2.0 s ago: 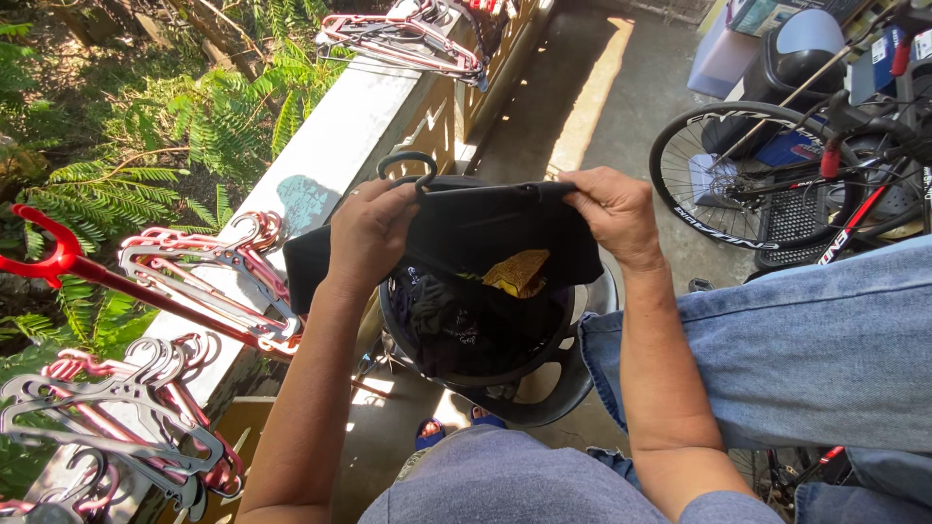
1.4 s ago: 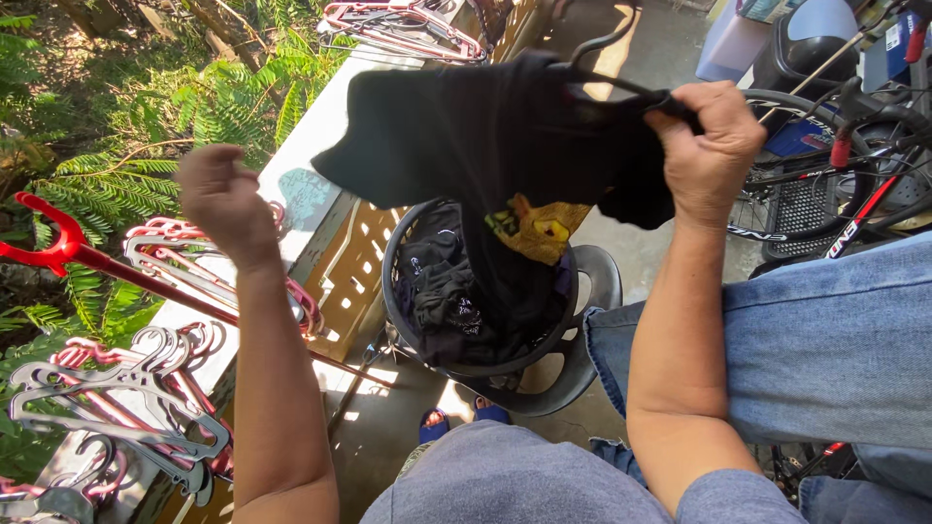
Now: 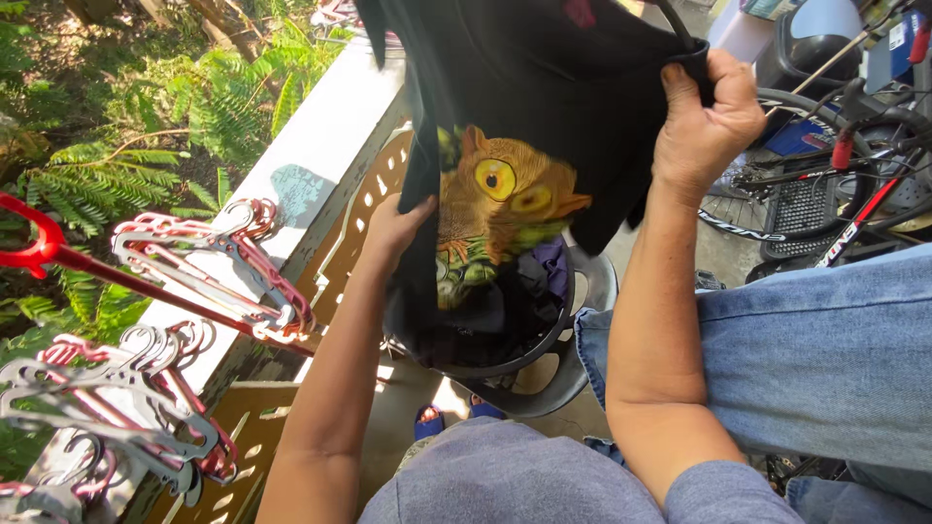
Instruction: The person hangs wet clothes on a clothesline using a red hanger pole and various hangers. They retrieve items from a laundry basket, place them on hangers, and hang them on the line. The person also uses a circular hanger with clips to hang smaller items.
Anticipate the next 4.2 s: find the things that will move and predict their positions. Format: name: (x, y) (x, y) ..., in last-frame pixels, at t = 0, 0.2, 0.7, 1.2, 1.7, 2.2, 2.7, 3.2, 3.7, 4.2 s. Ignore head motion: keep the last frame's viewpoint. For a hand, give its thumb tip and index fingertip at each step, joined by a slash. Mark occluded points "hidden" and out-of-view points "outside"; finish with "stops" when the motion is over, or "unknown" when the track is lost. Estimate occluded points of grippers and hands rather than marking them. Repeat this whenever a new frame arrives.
black T-shirt with tarsier print: (510, 138) (487, 131) (476, 267) (469, 274) stops
dark gray clothes hanger: (670, 22) (599, 31) (472, 226) (427, 252) stops
red forked hanger pole: (167, 298) (167, 298) (167, 298) (167, 298) (194, 431) (537, 450) (691, 400) (708, 264) (689, 156) (600, 84)
left hand: (435, 202)/(415, 200) (387, 186)/(326, 151) (447, 254)/(441, 252) (213, 323)/(190, 317) (250, 405)/(255, 403) (548, 443)/(539, 439) (693, 399)/(682, 399) (715, 275)/(707, 279) (699, 159)/(693, 167) (548, 136)/(520, 124)
right hand: (658, 56)/(686, 53) (621, 79)/(650, 72) (491, 209)/(495, 158) (284, 308)/(276, 297) (302, 370)/(298, 355) (533, 383)/(544, 349) (728, 325)/(795, 291) (732, 254)/(764, 218) (661, 227)/(651, 222) (598, 162)/(600, 162)

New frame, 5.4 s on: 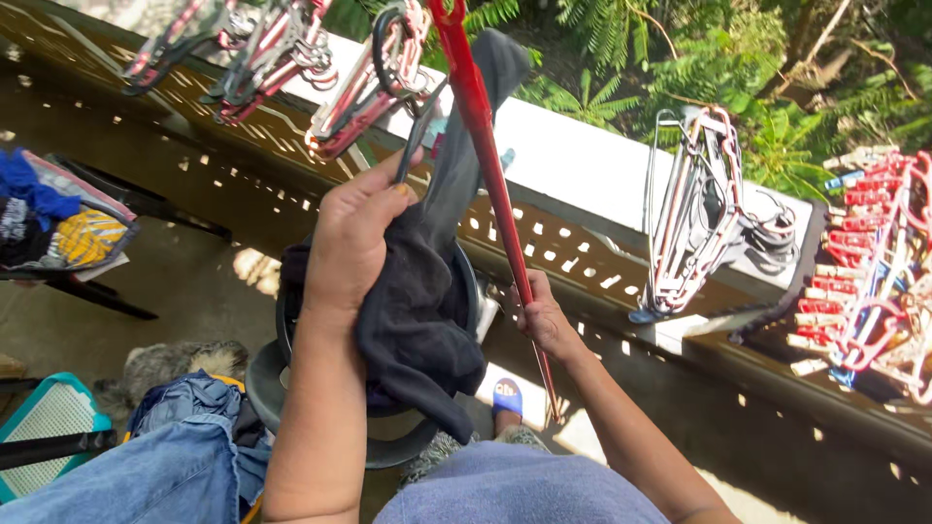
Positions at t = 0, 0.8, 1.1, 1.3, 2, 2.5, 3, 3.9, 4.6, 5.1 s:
black T-shirt with tarsier print: (422, 277) (412, 206) (454, 164) (476, 177) (466, 177) outside outside outside outside hidden
dark gray clothes hanger: (419, 124) outside outside outside outside hidden hidden hidden hidden hidden
red forked hanger pole: (502, 211) (509, 205) (527, 187) (541, 177) (565, 146) (603, 48) (573, 152) outside outside (563, 158)
left hand: (404, 192)/(425, 150) (386, 32)/outside outside outside outside (481, 95)/outside outside outside (564, 41)/outside (401, 275)/(379, 257)
right hand: (533, 309)/(515, 283) (532, 290)/(511, 287) (534, 274)/(512, 267) (539, 263)/(519, 255) (559, 241)/(536, 230) (563, 188)/(542, 165) (538, 267)/(532, 243) outside outside (538, 181)/(542, 180)

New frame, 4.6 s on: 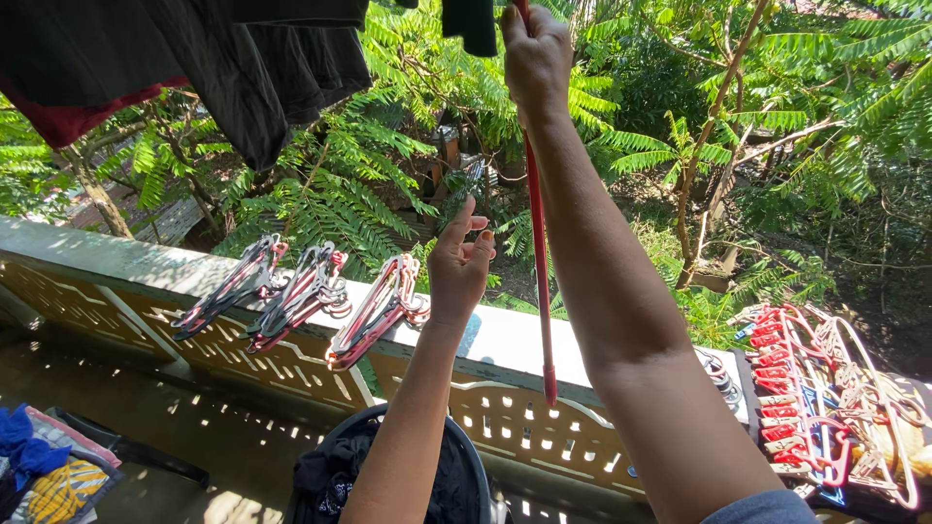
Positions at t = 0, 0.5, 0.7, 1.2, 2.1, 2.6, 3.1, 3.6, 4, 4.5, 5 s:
red forked hanger pole: (534, 189) (515, 297) (512, 322) (507, 324) (515, 323) (522, 313) (529, 314) (528, 321) (543, 319) (571, 332) (571, 332)
beige clip hanger: (871, 393) (871, 393) (871, 393) (871, 393) (871, 393) (871, 393) (815, 298) (837, 296) (727, 213) (415, 324) (314, 363)
left hand: (489, 236)/(472, 198) (392, 416)/(372, 403) (417, 488)/(414, 462) (417, 495)/(384, 453) (529, 361)/(524, 348) (545, 359)/(541, 332) (558, 354)/(546, 330) (562, 353)/(554, 332) (552, 350)/(556, 337) (281, 430)/(309, 392) (362, 467)/(349, 454)
right hand: (510, 4)/(499, 31) (492, 318)/(496, 317) (486, 385)/(498, 403) (485, 415)/(488, 424) (501, 378)/(494, 373) (737, 370)/(742, 362) (792, 415)/(793, 418) (823, 401)/(825, 394) (751, 316)/(752, 311) (476, 349)/(472, 341) (392, 369)/(390, 364)

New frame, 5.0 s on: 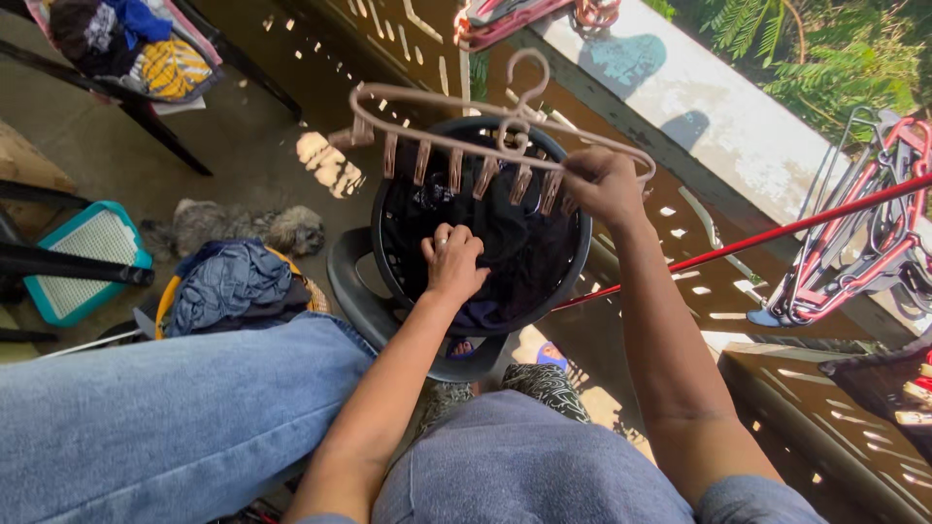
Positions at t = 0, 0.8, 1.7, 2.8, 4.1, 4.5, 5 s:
beige clip hanger: (502, 138) (486, 194) (470, 196) (455, 203) (468, 196) (458, 212) (455, 216)
black sock: hidden (526, 243) (561, 241) (566, 225) (576, 222) hidden hidden
dark brown sock: (403, 160) (403, 160) (403, 160) (403, 160) (440, 189) (499, 262) (509, 267)
left hand: (485, 273)/(477, 254) (477, 236)/(470, 206) (550, 236)/(548, 234) (566, 240)/(564, 240) (397, 152)/(375, 129) (497, 250)/(501, 238) (520, 265)/(514, 258)
right hand: (569, 179)/(566, 169) (562, 247)/(559, 231) (579, 197)/(578, 203) (562, 200)/(562, 204) (509, 229)/(507, 219) (542, 229)/(544, 224) (545, 210)/(540, 214)

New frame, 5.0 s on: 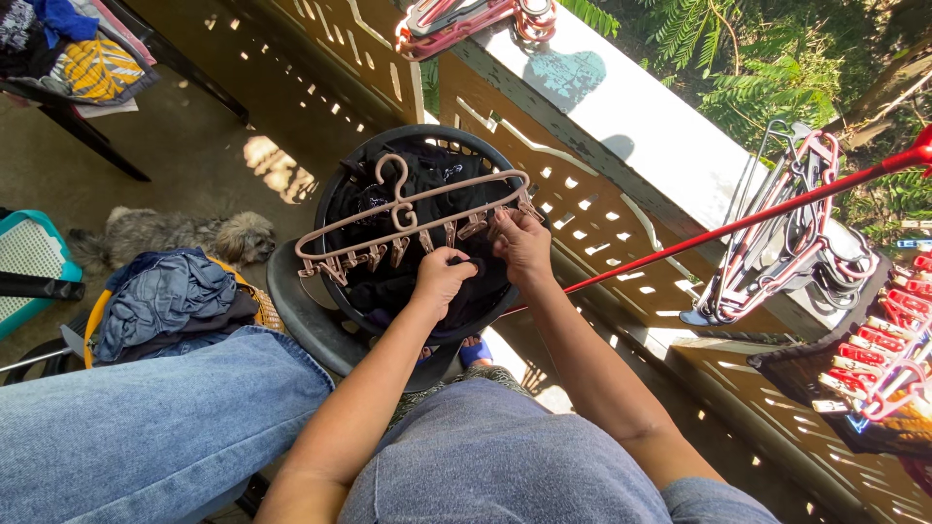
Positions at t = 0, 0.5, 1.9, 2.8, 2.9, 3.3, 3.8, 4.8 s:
beige clip hanger: (411, 218) (405, 230) (418, 200) (404, 207) (404, 207) (403, 197) (402, 218) (403, 237)
black sock: hidden hidden (559, 211) (533, 222) stops
left hand: (479, 266)/(472, 259) (479, 255)/(475, 247) (425, 273)/(436, 266) (414, 277)/(408, 240) (460, 284)/(455, 232) (449, 265)/(444, 257) (444, 251)/(444, 247) (376, 233)/(366, 244)
right hand: (502, 210)/(497, 213) (500, 217)/(501, 221) (519, 170)/(508, 175) (487, 256)/(484, 243) (475, 267)/(469, 258) (470, 214)/(467, 215) (474, 209)/(470, 211) (496, 192)/(492, 209)

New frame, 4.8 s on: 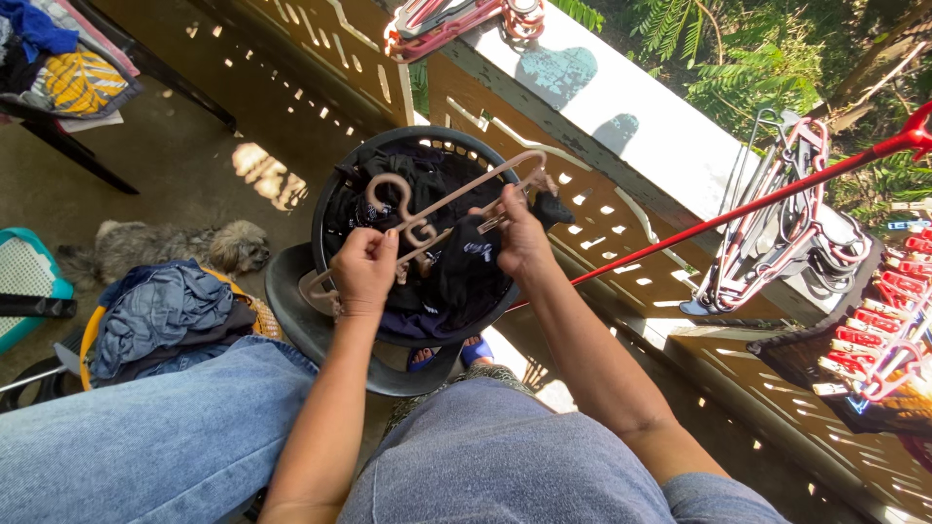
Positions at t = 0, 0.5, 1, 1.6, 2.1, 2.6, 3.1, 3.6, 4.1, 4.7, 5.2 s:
beige clip hanger: (422, 233) (439, 153) (436, 168) (444, 193) (447, 198) (445, 194) (439, 192) (440, 190) (452, 186) (451, 152) (467, 170)
black sock: (549, 210) (575, 207) (574, 205) (563, 215) (563, 214) (563, 214) (563, 214) (563, 214) (573, 198) (577, 205) (572, 213)
black sock with white logo: (473, 259) (488, 210) (484, 218) (498, 241) hidden hidden hidden hidden hidden hidden hidden
black sock: hidden hidden (422, 266) (470, 267) (448, 262) (450, 259) (460, 246) (468, 247) (482, 246) (472, 230) hidden
small black patterned garment: hidden hidden hidden hidden hidden hidden hidden hidden (432, 244) (396, 228) (422, 219)
left hand: (393, 230)/(383, 242) (405, 260)/(390, 217) (441, 283)/(440, 270) (490, 267)/(488, 258) (434, 249)/(430, 240) (453, 239)/(453, 236) (465, 234)/(458, 227) (468, 231)/(464, 224) (425, 251)/(425, 254) (393, 255)/(367, 242) (396, 208)/(403, 194)
right hand: (509, 188)/(505, 205) (554, 147)/(525, 152) (548, 154)/(521, 162) (507, 181)/(503, 186) (479, 229)/(484, 229) (479, 207)/(474, 215) (489, 197)/(483, 204) (491, 198)/(483, 200) (512, 183)/(494, 188) (517, 174)/(496, 181) (466, 227)/(471, 181)

